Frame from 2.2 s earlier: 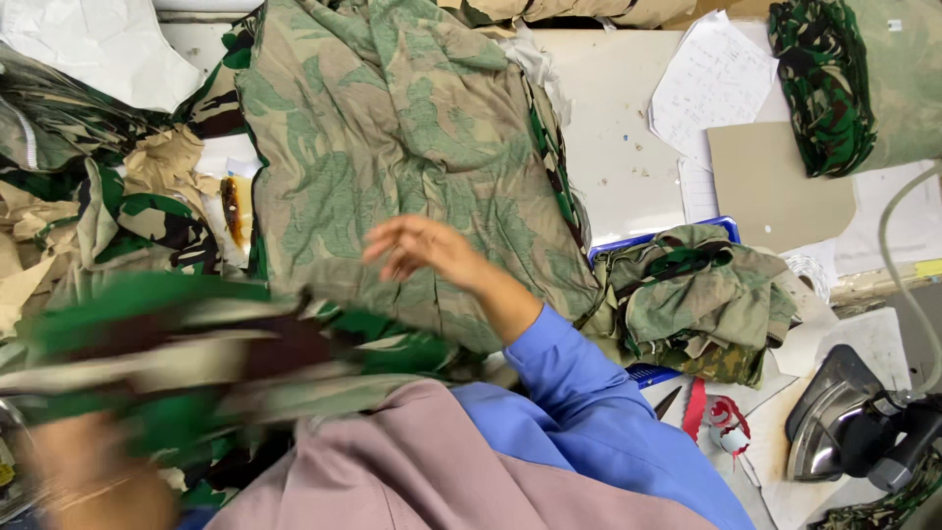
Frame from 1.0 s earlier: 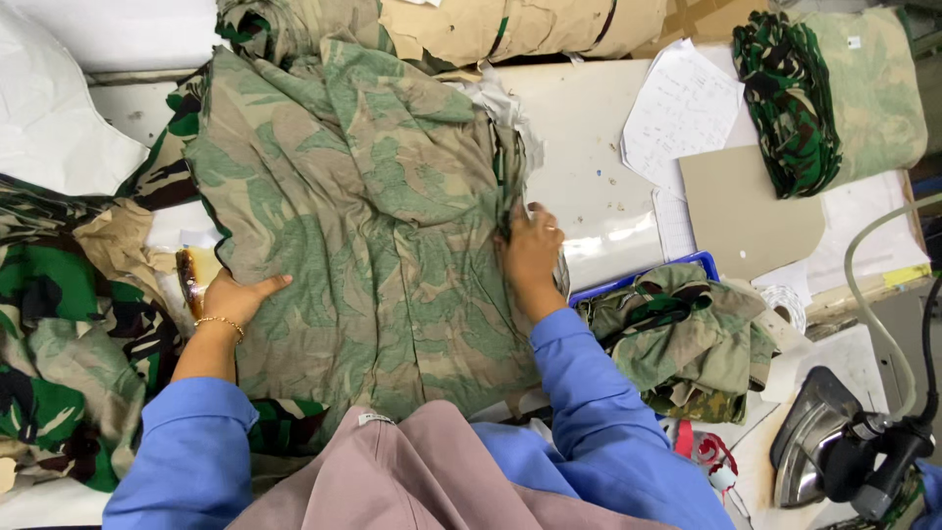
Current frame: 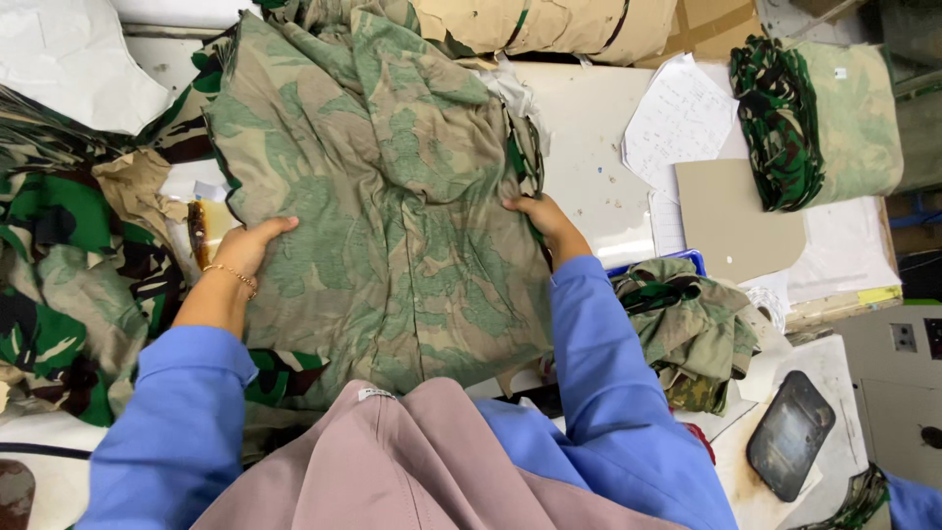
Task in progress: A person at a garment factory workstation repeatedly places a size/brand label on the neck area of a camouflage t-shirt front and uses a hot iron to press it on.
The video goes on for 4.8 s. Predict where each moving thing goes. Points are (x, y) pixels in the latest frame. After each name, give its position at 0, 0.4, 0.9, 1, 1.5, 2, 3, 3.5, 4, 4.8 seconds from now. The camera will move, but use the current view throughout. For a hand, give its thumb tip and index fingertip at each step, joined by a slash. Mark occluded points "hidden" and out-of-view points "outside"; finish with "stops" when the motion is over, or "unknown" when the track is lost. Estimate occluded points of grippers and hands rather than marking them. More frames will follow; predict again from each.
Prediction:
stack of camouflage t-shirt fronts: (386, 213) (349, 221) (343, 195) (339, 197) (317, 185) (290, 162) (409, 255) hidden outside outside
left hand: (302, 234)/(274, 237) (227, 334)/(214, 334) (251, 221)/(183, 226) (250, 221)/(179, 225) (382, 254)/(369, 238) (186, 210)/(180, 190) (177, 421)/(187, 313) outside outside outside
right hand: (500, 211)/(513, 202) (517, 276)/(527, 265) (467, 189)/(498, 168) (457, 194)/(493, 168) (444, 190)/(466, 152) (484, 155)/(486, 126) (763, 191)/(763, 152) unknown

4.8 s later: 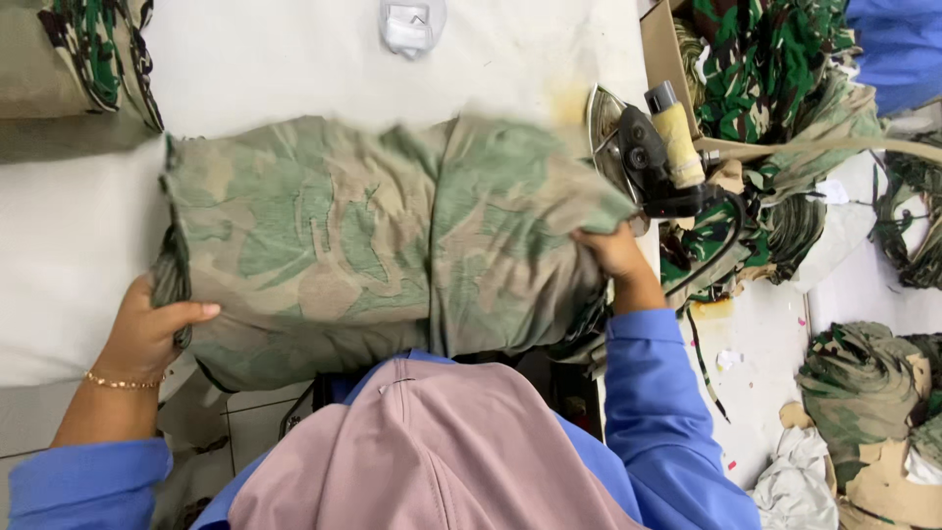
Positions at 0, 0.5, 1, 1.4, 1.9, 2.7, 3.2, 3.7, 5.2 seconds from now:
stack of camouflage t-shirt fronts: (390, 250) (382, 269) (368, 220) (368, 211) (365, 215) (384, 216) (393, 225) (378, 220) (384, 208)
loose camouflage fabric scrap: (706, 250) (706, 250) (706, 250) (706, 250) (706, 250) (706, 250) (706, 250) (706, 250) (700, 379)
left hand: (220, 320)/(218, 276) (249, 218)/(242, 233) (237, 167)/(205, 130) (232, 321)/(181, 305) (219, 342)/(184, 324) (311, 150)/(248, 93) (300, 114)/(261, 133) (271, 81)/(235, 100) (379, 170)/(368, 125)
right hand: (574, 239)/(585, 206) (557, 213)/(533, 230) (519, 188)/(530, 170) (550, 283)/(569, 261) (574, 286)/(589, 278) (496, 142)/(505, 107) (500, 116)/(518, 110) (469, 86)/(483, 81) (794, 452)/(809, 423)

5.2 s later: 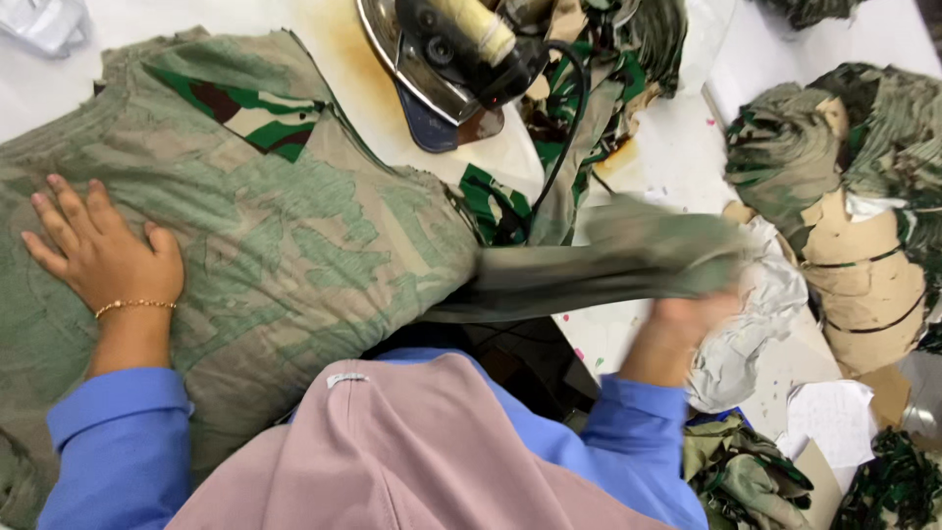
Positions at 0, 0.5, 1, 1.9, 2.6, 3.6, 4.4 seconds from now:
stack of camouflage t-shirt fronts: (235, 243) (235, 243) (235, 243) (235, 243) (158, 255) (148, 273) (180, 294)
loose camouflage fabric scrap: (618, 250) (593, 141) (567, 154) (574, 123) stops
left hand: (141, 232)/(84, 189) (150, 235)/(91, 189) (151, 236)/(93, 191) (3, 242)/outside outside outside (15, 502)/outside
right hand: (721, 282)/(726, 245) (657, 87)/(644, 83) (524, 280)/(516, 271) (274, 138)/(239, 100) (271, 92)/(265, 25) (314, 146)/(295, 102) (450, 214)/(464, 184)

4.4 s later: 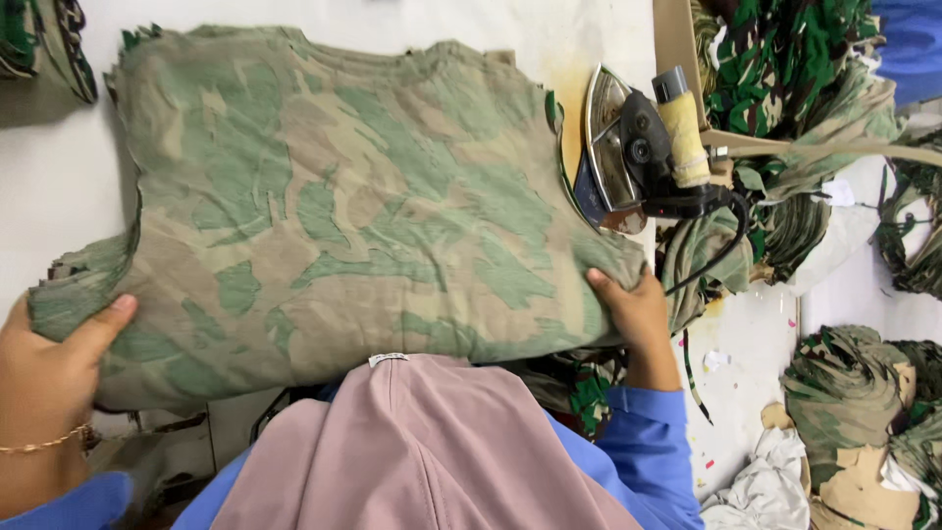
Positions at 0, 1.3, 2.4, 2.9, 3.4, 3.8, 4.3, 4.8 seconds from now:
stack of camouflage t-shirt fronts: (346, 221) (366, 204) (357, 251) (349, 253) (356, 257) (356, 251) (348, 263) (354, 256)
left hand: (136, 311)/(103, 303) (255, 99)/(217, 67) (188, 280)/(213, 291) (189, 302)/(202, 295) (186, 369)/(106, 365) (233, 382)/(205, 366) (175, 374)/(143, 381) (195, 388)/(172, 370)
right hand: (588, 283)/(605, 264) (478, 122)/(484, 71) (534, 289)/(513, 268) (526, 295)/(516, 278) (546, 313)/(580, 289) (544, 319)/(566, 303) (544, 317)/(567, 305) (580, 312)/(584, 279)

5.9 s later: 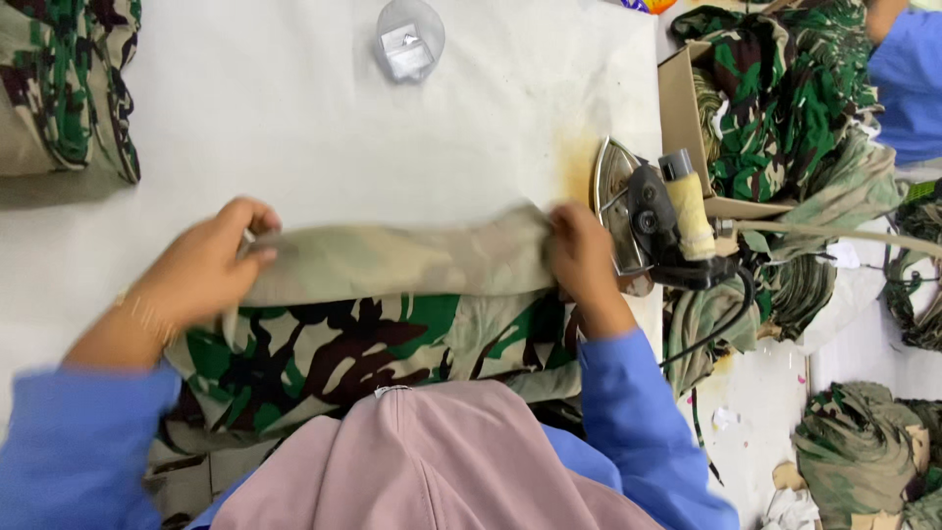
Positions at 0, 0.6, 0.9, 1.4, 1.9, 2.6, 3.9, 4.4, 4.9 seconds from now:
single camouflage t-shirt front: (397, 262) (372, 160) (361, 155) (367, 160) (367, 158) (377, 163) (373, 129) stops
left hand: (268, 259)/(270, 243) (288, 105)/(305, 80) (240, 113)/(216, 83) (219, 192)/(196, 200) (207, 187)/(190, 161) (281, 64)/(286, 64) outside outside (64, 385)/(21, 358)
right hand: (567, 243)/(553, 226) (481, 130)/(472, 103) (535, 144)/(523, 122) (536, 212)/(545, 213) (548, 189)/(549, 170) (489, 92)/(486, 79) (507, 216)/(508, 191) (516, 206)/(513, 195) (520, 200)/(523, 191)

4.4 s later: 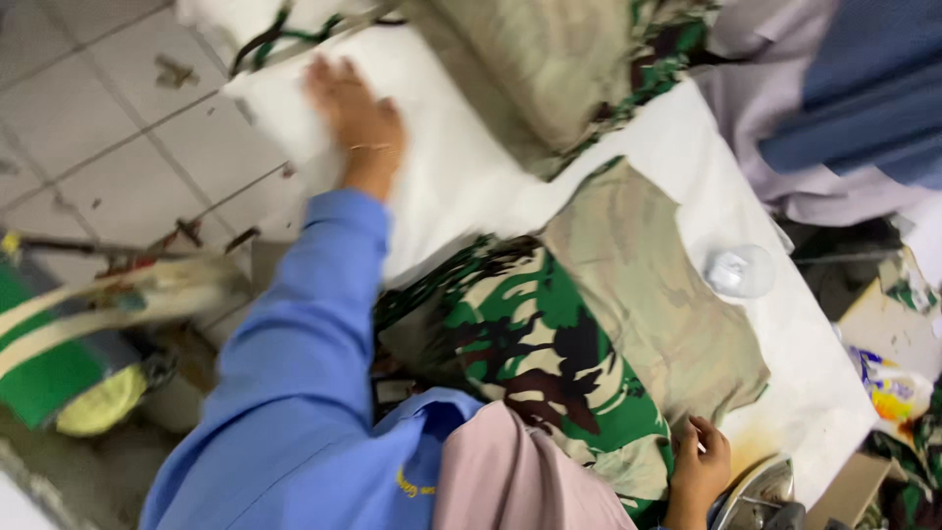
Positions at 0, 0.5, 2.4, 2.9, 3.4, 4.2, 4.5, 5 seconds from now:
cardboard neckline template with rectangular cutout: hidden (227, 291) (309, 261) (309, 275) (297, 263) (456, 317) (613, 370) (695, 338)
left hand: (401, 125)/(356, 74) (411, 235)/(422, 205) (303, 244)/(307, 235) (298, 253)/(299, 255) (320, 253)/(319, 257) unknown

